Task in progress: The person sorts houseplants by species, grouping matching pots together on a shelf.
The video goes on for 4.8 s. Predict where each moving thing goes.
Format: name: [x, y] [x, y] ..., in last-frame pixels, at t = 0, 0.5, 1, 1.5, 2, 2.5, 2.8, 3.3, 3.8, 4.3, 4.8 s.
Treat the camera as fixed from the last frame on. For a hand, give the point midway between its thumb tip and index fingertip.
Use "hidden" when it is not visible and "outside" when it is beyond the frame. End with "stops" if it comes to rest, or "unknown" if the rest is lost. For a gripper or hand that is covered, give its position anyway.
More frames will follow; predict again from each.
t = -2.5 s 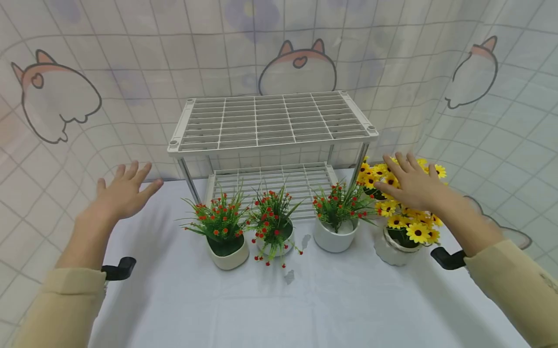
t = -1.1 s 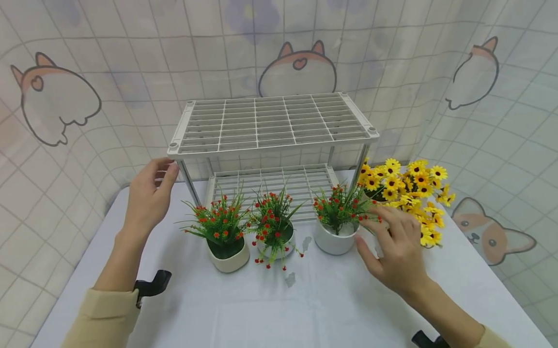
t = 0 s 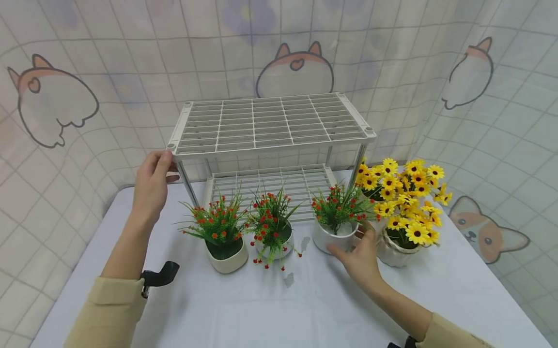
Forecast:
red flowers in tall white ribbed pot: [335, 224] [336, 224] [338, 223] [335, 222] [335, 223] [336, 215] [336, 198] [323, 147] [315, 90] [301, 86] [288, 93]
right hand: [341, 229] [334, 225] [334, 224] [334, 221] [333, 224] [336, 220] [334, 207] [319, 161] [310, 109] [300, 103] [287, 107]

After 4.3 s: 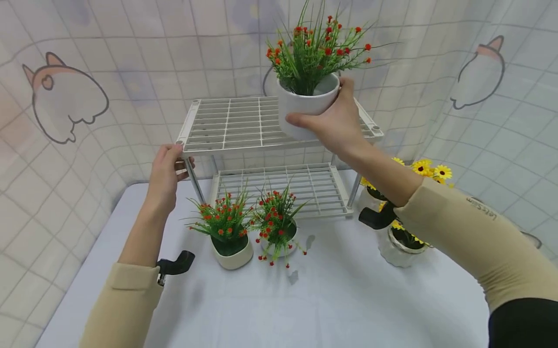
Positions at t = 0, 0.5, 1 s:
red flowers in tall white ribbed pot: [309, 84] [295, 91] [274, 90]
right hand: [307, 101] [294, 106] [274, 104]

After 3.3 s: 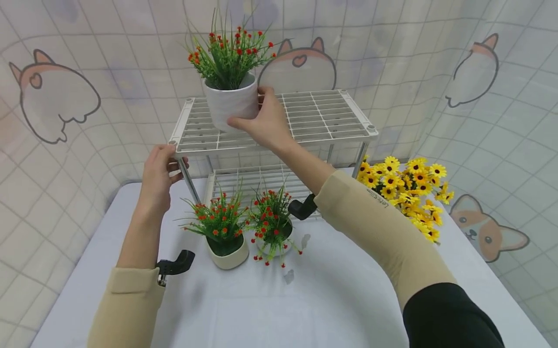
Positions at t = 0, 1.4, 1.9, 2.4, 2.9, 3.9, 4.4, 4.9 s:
red flowers in round white pot: [272, 227] [272, 227] [272, 227] [272, 227] [271, 229] [286, 220] [296, 194] [306, 128]
right hand: [243, 107] [311, 201] [310, 231] [283, 237] [276, 229] [288, 225] [297, 201] [306, 138]

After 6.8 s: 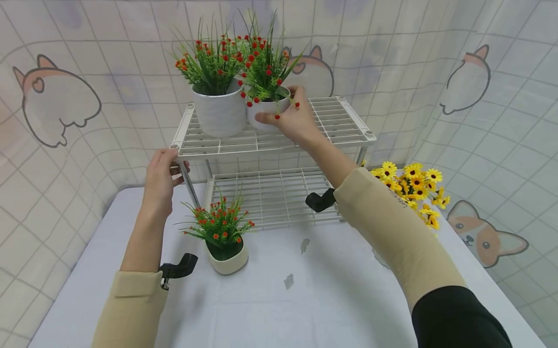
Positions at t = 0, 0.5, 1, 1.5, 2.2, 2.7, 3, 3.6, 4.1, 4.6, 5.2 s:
red flowers in cream 'Life' pot: [224, 241] [224, 241] [224, 241] [224, 241] [224, 241] [224, 241] [224, 241] [224, 241] [224, 240] [233, 238] [238, 239]
right hand: [271, 105] [272, 105] [264, 106] [263, 107] [285, 107] [290, 140] [281, 190] [256, 250] [232, 248] [243, 241] [245, 239]

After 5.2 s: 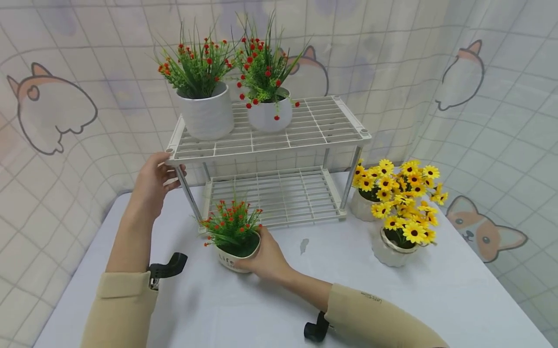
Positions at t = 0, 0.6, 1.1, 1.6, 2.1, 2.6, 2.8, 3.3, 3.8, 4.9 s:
red flowers in cream 'Life' pot: [236, 241] [266, 234] [309, 202] [345, 153] [353, 106] [334, 96] [332, 92] stops
right hand: [244, 241] [272, 237] [315, 211] [347, 164] [356, 119] [338, 107] [335, 103] [332, 103] [349, 125] [393, 227]

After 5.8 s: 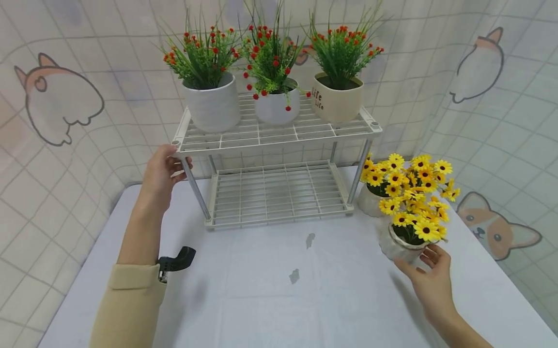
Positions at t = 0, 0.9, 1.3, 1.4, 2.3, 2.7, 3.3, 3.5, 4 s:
yellow sunflowers in white pot: [411, 230] [410, 230] [409, 230] [408, 229] [362, 216] [342, 204] [313, 190] [305, 186] [291, 182]
right hand: [408, 247] [405, 229] [403, 228] [401, 228] [357, 215] [338, 205] [314, 194] [306, 189] [293, 189]

